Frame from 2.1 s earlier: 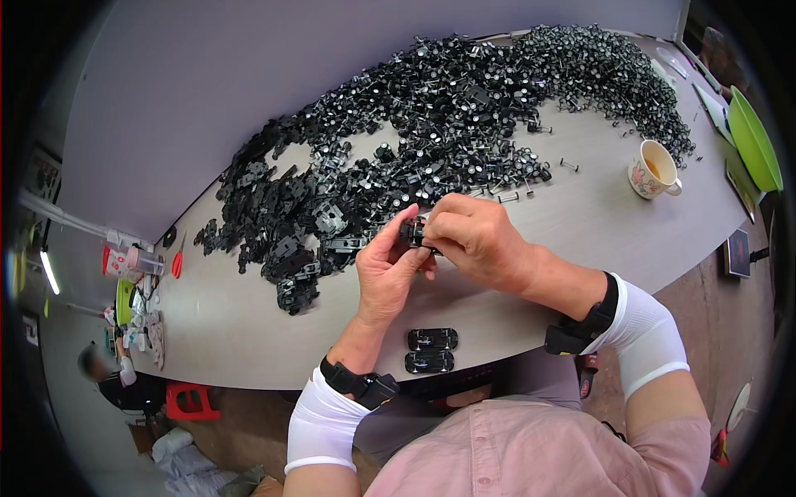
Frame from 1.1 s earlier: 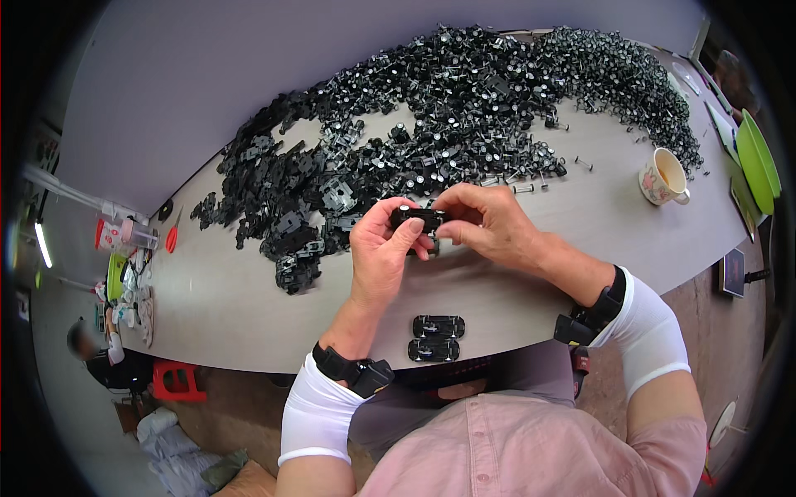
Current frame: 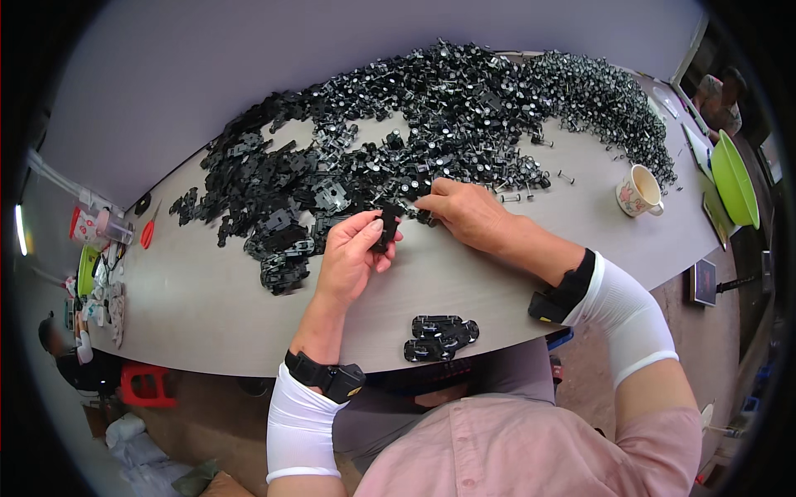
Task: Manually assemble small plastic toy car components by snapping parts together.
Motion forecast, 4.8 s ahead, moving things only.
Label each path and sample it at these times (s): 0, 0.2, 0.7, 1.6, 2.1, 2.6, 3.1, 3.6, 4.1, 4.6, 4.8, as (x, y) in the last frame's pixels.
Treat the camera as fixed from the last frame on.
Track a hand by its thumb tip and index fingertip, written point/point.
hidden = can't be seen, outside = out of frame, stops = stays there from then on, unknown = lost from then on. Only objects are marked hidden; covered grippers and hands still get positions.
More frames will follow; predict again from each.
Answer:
black toy car chassis: (387, 227) (390, 229) (399, 233) (407, 228) (414, 231) (412, 234) (389, 226) (387, 222) (401, 223) (405, 233) (409, 234)
left hand: (378, 219)/(393, 214) (379, 218)/(389, 220) (367, 203)/(395, 219) (410, 243)/(404, 196) (423, 249)/(415, 200) (413, 235)/(418, 228) (382, 215)/(381, 214) (378, 214)/(372, 220) (393, 220)/(391, 216) (398, 224)/(389, 227) (402, 227)/(392, 230)
right hand: (439, 215)/(426, 205) (439, 210)/(431, 198) (433, 233)/(426, 225) (427, 225)/(432, 215) (426, 238)/(427, 233) (419, 251)/(431, 216) (499, 200)/(516, 192) (475, 213)/(472, 210) (468, 215)/(467, 205) (435, 235)/(427, 210) (432, 240)/(421, 205)

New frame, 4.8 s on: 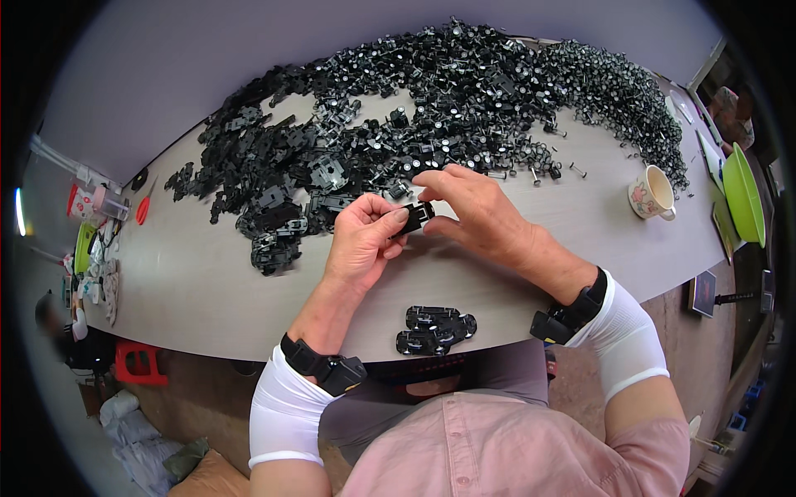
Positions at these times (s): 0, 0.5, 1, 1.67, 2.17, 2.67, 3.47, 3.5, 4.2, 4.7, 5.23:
black toy car chassis: (409, 217) (412, 220) (419, 296) hidden hidden hidden hidden hidden hidden hidden hidden
black toy car chassis: hidden hidden hidden hidden (392, 207) (407, 203) (390, 192) (391, 192) (398, 199) (403, 202) (405, 201)
left hand: (401, 210)/(391, 212) (396, 206)/(392, 212) (348, 198)/(351, 203) (331, 214)/(336, 194) (390, 215)/(392, 211) (394, 201)/(400, 189) (382, 189)/(390, 170) (384, 191)/(392, 171) (394, 199)/(402, 181) (400, 201)/(408, 184) (408, 211)/(410, 174)
right hand: (433, 225)/(423, 187) (430, 230)/(418, 196) (449, 303)/(431, 289) (428, 276)/(408, 268) (432, 201)/(421, 192) (440, 205)/(435, 197) (480, 161)/(476, 154) (478, 164)/(474, 158) (464, 230)/(464, 225) (473, 226)/(482, 222) (456, 214)/(461, 203)

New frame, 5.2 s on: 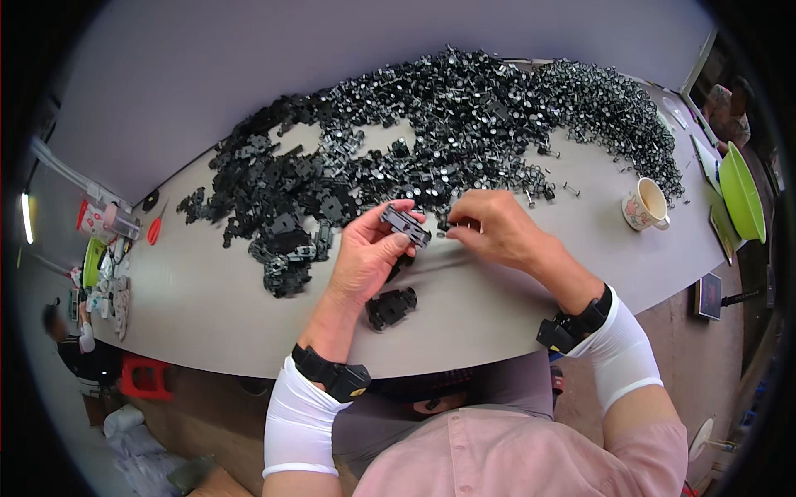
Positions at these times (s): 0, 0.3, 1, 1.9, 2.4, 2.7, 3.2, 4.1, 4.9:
black toy car chassis: (405, 226) (417, 228) (422, 234) (381, 218) (403, 228) (414, 234) (418, 238) (446, 283) (445, 283)
flat black plastic base plate: (392, 308) (392, 308) (392, 308) (392, 308) (392, 308) (392, 308) (392, 308) (383, 234) hidden
black toy car chassis: (399, 265) (399, 265) (399, 265) (399, 265) (399, 265) (399, 265) (399, 265) (370, 253) (417, 209)
left hand: (408, 236)/(410, 201) (422, 245)/(414, 198) (432, 251)/(430, 207) (380, 214)/(382, 206) (397, 226)/(389, 229) (408, 232)/(400, 233) (409, 234)/(408, 232) (376, 261)/(368, 243) (417, 226)/(427, 221)
right hand: (454, 237)/(458, 227) (433, 231)/(438, 224) (431, 246)/(439, 238) (473, 217)/(480, 206) (454, 219)/(447, 191) (439, 241)/(428, 210) (438, 246)/(424, 220) (463, 280)/(445, 263) (449, 233)/(448, 230)

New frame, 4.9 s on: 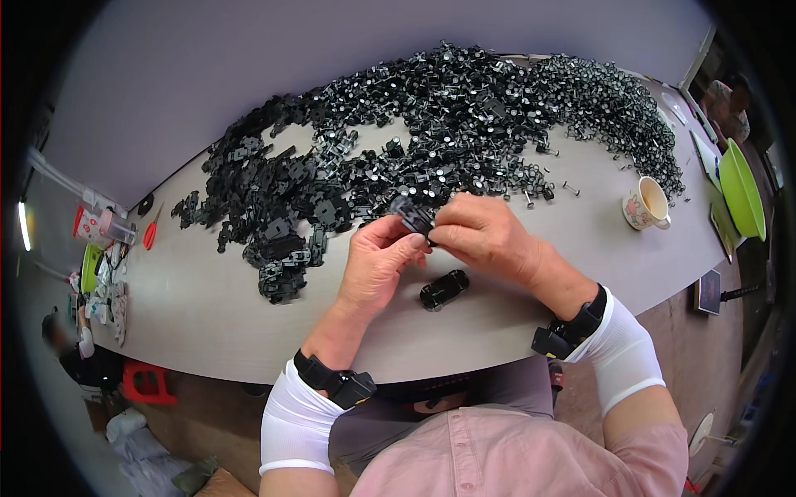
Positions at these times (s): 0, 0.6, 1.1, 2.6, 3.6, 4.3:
black toy car chassis: (413, 217) (403, 229) (418, 236) (388, 222) (423, 232) (413, 242)
left hand: (414, 231)/(424, 224) (403, 229)/(409, 219) (416, 237)/(424, 232) (386, 220)/(391, 207) (428, 245)/(427, 207) (427, 253)/(423, 233)
right hand: (447, 238)/(446, 235) (493, 193)/(487, 186) (464, 230)/(460, 222) (453, 216)/(444, 206) (433, 240)/(438, 237) (484, 179)/(483, 173)

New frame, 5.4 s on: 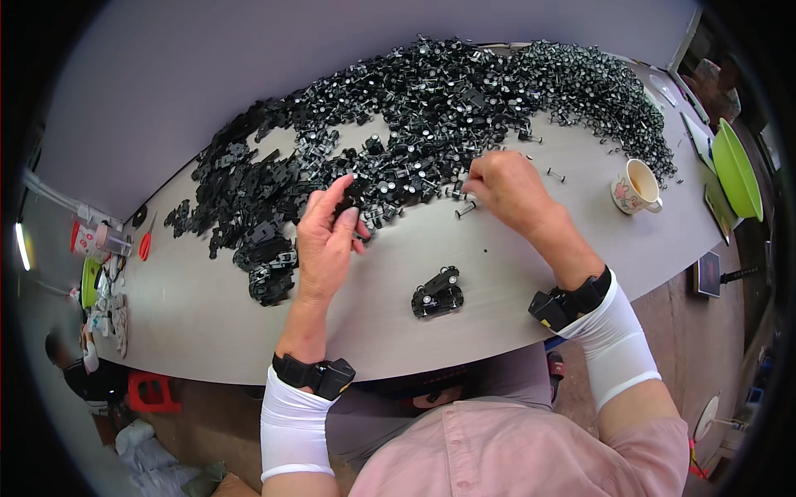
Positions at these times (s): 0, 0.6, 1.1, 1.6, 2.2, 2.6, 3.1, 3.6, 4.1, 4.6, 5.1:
black toy car chassis: (347, 209) (398, 230) (396, 231) (395, 227) (379, 219) (378, 220) (389, 222) (407, 226) (404, 228) (408, 231) (393, 245)
left hand: (356, 213)/(352, 178) (406, 232)/(405, 222) (399, 230)/(404, 224) (391, 228)/(396, 219) (364, 206)/(381, 197) (365, 204)/(381, 185) (398, 231)/(391, 187) (418, 246)/(405, 191) (419, 244)/(407, 192) (424, 247)/(413, 199) (397, 230)/(411, 232)
right hand: (465, 186)/(478, 182) (432, 235)/(418, 211) (426, 235)/(412, 212) (412, 238)/(408, 216) (459, 201)/(461, 192) (450, 213)/(464, 211) (451, 217)/(452, 203) (420, 228)/(421, 224) (421, 233)/(420, 230) (421, 238)/(422, 233) (452, 177)/(470, 159)

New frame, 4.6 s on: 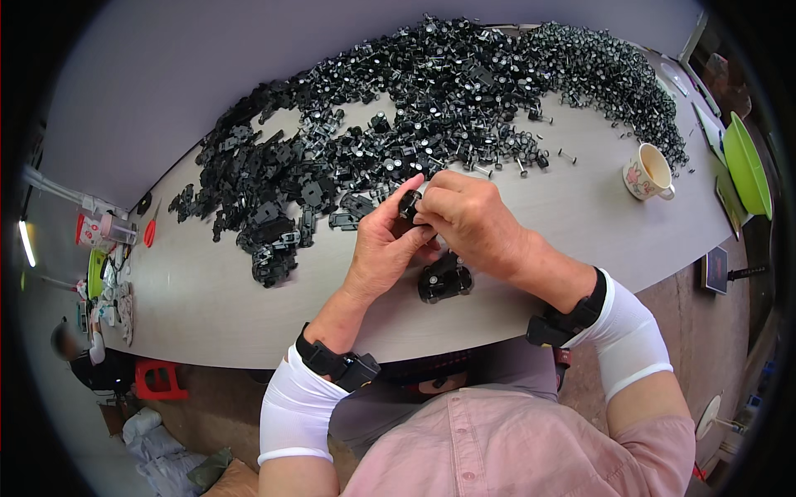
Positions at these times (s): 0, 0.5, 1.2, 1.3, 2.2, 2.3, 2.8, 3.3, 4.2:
black toy car chassis: (414, 209) (398, 223) (452, 267) stops
black toy car chassis: hidden hidden hidden (364, 211) (384, 205) (391, 206) (397, 209) (392, 187) (400, 213)
left hand: (430, 227)/(420, 179) (403, 210)/(418, 212) (387, 216)/(390, 209) (351, 196)/(352, 189) (386, 210)/(395, 199) (391, 213)/(400, 199) (405, 221)/(403, 189) (392, 199)/(393, 181) (396, 208)/(402, 209)
right hand: (428, 218)/(429, 212) (460, 156)/(478, 137) (490, 182)/(475, 165) (491, 184)/(472, 166) (466, 162)/(460, 159) (453, 176)/(446, 173) (439, 190)/(427, 186) (425, 215)/(417, 207) (434, 217)/(401, 164)

